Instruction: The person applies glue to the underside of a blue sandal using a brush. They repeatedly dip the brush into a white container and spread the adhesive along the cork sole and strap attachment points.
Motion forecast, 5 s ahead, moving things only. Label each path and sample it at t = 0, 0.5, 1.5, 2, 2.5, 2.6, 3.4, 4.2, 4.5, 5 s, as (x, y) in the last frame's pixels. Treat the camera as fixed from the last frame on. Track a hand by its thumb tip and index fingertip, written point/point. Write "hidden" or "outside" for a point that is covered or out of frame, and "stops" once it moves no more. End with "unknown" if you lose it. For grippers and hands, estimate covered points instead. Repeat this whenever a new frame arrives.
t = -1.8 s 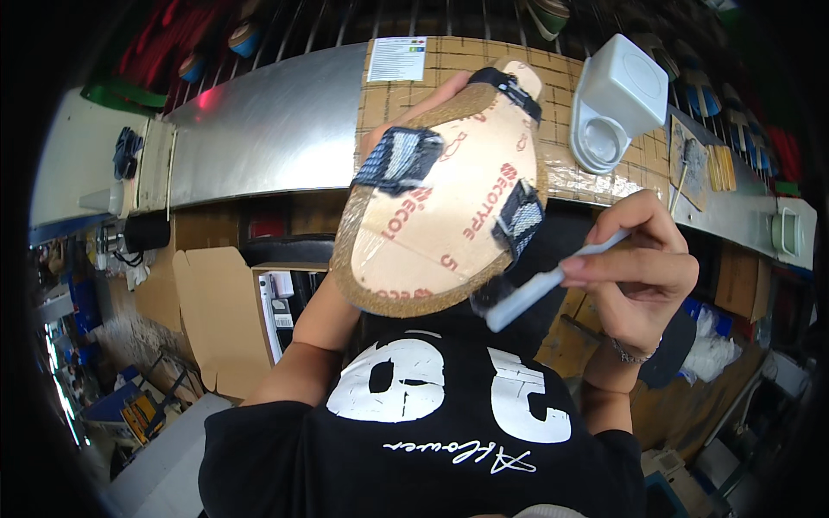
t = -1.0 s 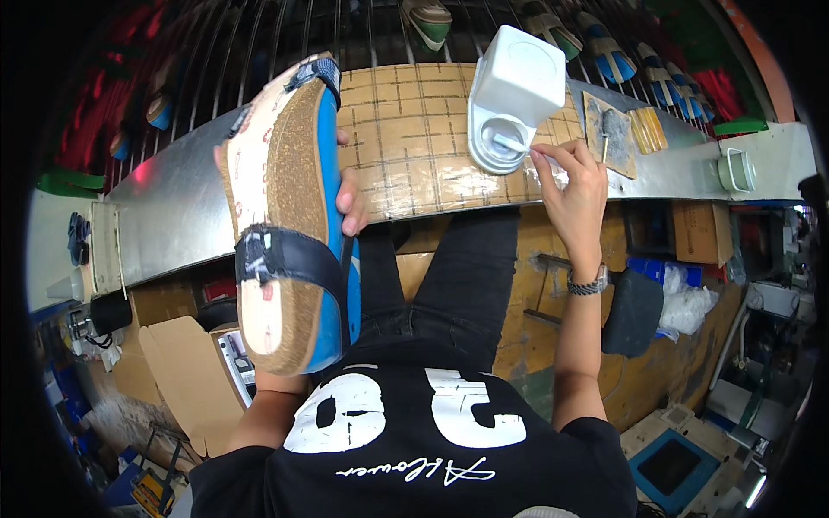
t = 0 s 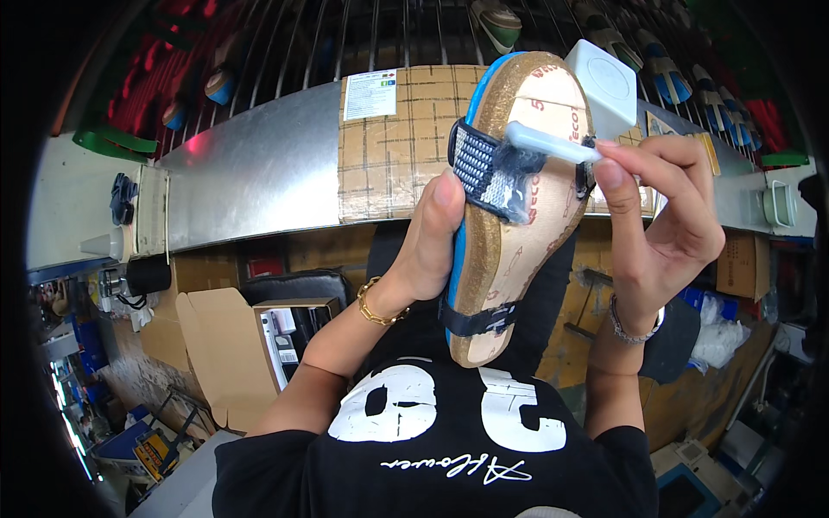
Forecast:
cork-soled sandal on blue last: (516, 207) (520, 213) (481, 195) (484, 200) (492, 216) (494, 220) (478, 227) (470, 218) (433, 188) (440, 194)
pale blue glue brush with black bristles: (583, 154) (605, 179) (558, 173) (571, 158) (564, 144) (569, 150) (550, 220) (555, 139) (543, 227) (530, 228)
left hand: (429, 163)/(526, 172) (444, 190)/(522, 201) (384, 139)/(502, 128) (390, 127)/(504, 118) (385, 120)/(524, 119) (390, 119)/(528, 120) (343, 117)/(509, 105) (326, 118)/(486, 99) (300, 117)/(427, 81) (312, 119)/(428, 89)
right hand: (596, 166)/(606, 140) (618, 187)/(632, 162) (565, 198)/(584, 171) (593, 177)/(609, 152) (578, 153)/(585, 126) (581, 154)/(587, 130) (570, 224)/(569, 205) (565, 164)/(559, 137) (548, 228)/(545, 209) (548, 233)/(542, 210)

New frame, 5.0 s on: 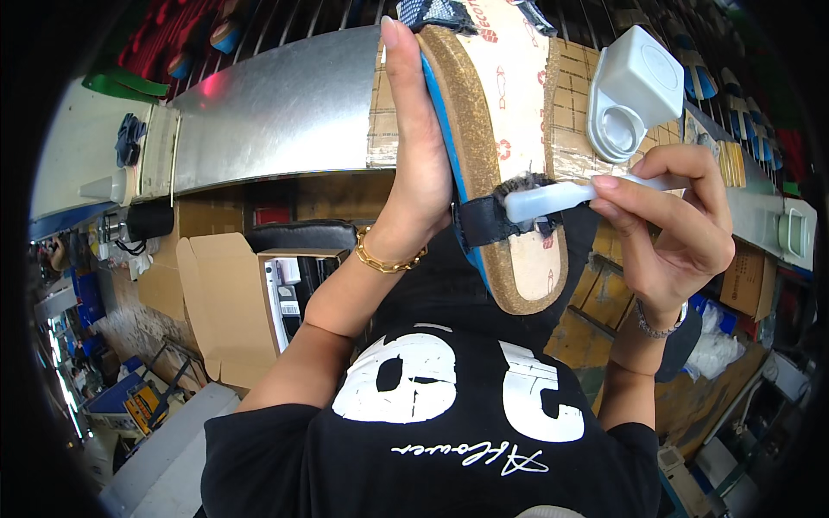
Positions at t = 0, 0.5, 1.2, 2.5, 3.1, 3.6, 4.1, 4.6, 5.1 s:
cork-soled sandal on blue last: (492, 142) (490, 143) (432, 110) (482, 152) (403, 109) outside outside stops
pale blue glue brush with black bristles: (586, 192) (579, 247) (578, 228) (556, 248) (577, 132) (683, 192) (716, 173) (706, 167) (701, 215)
left hand: (365, 39)/(486, 37) (385, 34)/(502, 42) (291, 72)/(390, 14) (440, 28)/(525, 61) (339, 49)/(418, 48) outside (670, 218)/(682, 178) (677, 175)/(675, 139) (683, 176)/(676, 140)
right hand: (599, 201)/(604, 173) (594, 244)/(593, 218) (587, 238)/(590, 207) (559, 262)/(565, 233) (584, 134)/(580, 117) (690, 199)/(676, 171) (714, 177)/(720, 171) (708, 176)/(709, 167) (707, 226)/(707, 216)

